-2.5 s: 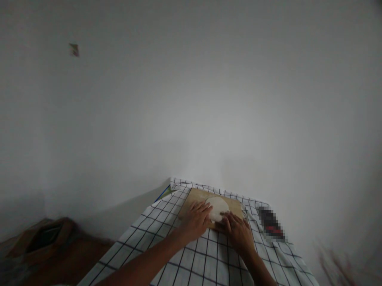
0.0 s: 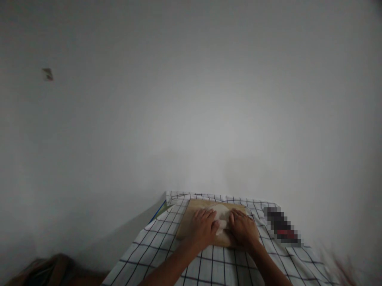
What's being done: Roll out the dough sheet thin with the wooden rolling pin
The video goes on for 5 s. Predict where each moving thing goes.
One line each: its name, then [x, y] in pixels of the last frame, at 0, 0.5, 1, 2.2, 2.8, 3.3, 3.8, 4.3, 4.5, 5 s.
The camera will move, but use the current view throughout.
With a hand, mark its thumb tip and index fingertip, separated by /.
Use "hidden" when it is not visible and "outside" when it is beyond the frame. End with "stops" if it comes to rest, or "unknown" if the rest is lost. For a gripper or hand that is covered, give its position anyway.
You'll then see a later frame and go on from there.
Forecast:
wooden rolling pin: [221, 225] [223, 214] [223, 215] [224, 223] [225, 215] [225, 211] stops
left hand: [218, 222]/[219, 213] [219, 203]/[218, 203] [219, 205]/[217, 204] [222, 224]/[222, 213] [222, 206]/[221, 206] [222, 199]/[219, 202] [222, 195]/[218, 200] stops
right hand: [232, 215]/[230, 215] [231, 203]/[231, 208] [232, 205]/[232, 208] [233, 217]/[231, 217] [232, 205]/[232, 208] [232, 199]/[233, 203] stops

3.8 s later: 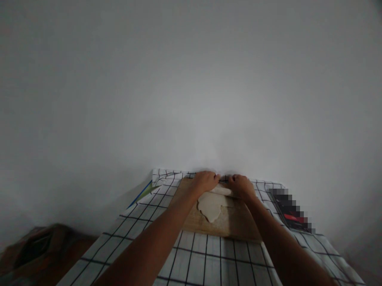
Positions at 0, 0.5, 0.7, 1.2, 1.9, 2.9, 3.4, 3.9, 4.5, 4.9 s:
wooden rolling pin: [222, 191] [221, 189] [221, 189] [222, 190] [224, 193] [223, 201] [222, 213] [223, 206] [223, 197] [223, 192]
left hand: [220, 175]/[214, 180] [220, 174]/[213, 178] [220, 173]/[213, 178] [220, 176]/[214, 180] [218, 180]/[215, 183] [218, 194]/[219, 193] [220, 219]/[221, 203] [222, 211]/[221, 201] [223, 190]/[219, 190] unknown
right hand: [230, 178]/[231, 182] [231, 177]/[233, 181] [231, 177]/[233, 181] [231, 177]/[232, 182] [232, 181]/[233, 186] [234, 196]/[232, 199] unknown

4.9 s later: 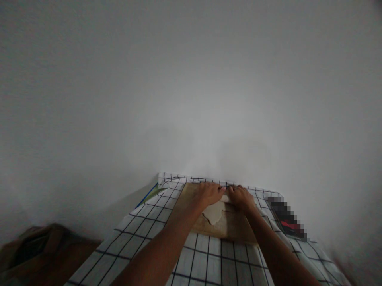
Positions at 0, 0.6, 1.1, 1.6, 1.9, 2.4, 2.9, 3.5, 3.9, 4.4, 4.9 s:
wooden rolling pin: [224, 198] [225, 197] [225, 203] [225, 207] [224, 209] [226, 207] [225, 204] [226, 199] [225, 198] [226, 201] [225, 204]
right hand: [231, 191]/[231, 192] [232, 188]/[233, 192] [234, 197]/[232, 198] [233, 210]/[231, 210] [232, 212]/[231, 212] [233, 202]/[232, 205] [234, 196]/[231, 199] [233, 191]/[232, 195] [232, 191]/[232, 193] [234, 195]/[232, 198] [234, 204]/[232, 207]

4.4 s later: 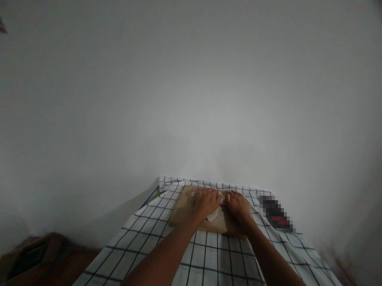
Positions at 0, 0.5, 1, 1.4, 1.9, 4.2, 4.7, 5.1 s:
left hand: [219, 195]/[218, 197] [219, 202]/[221, 201] [220, 204]/[222, 200] [220, 199]/[220, 199] [220, 193]/[218, 195] [222, 214]/[223, 203] [220, 200]/[221, 195] [215, 194]/[216, 193]
right hand: [229, 195]/[228, 198] [229, 203]/[227, 206] [230, 205]/[228, 207] [229, 197]/[227, 201] [229, 192]/[228, 196] unknown

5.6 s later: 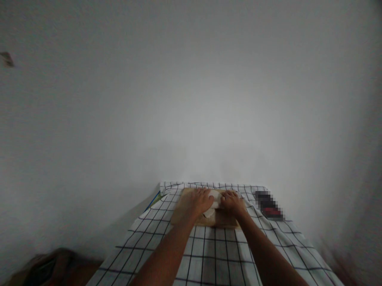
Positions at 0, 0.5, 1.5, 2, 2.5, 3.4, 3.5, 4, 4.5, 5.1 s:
left hand: [211, 196]/[211, 191] [211, 206]/[212, 200] [212, 199]/[212, 196] [213, 189]/[211, 193] unknown
right hand: [224, 198]/[222, 197] [225, 209]/[224, 210] [225, 199]/[223, 199] unknown

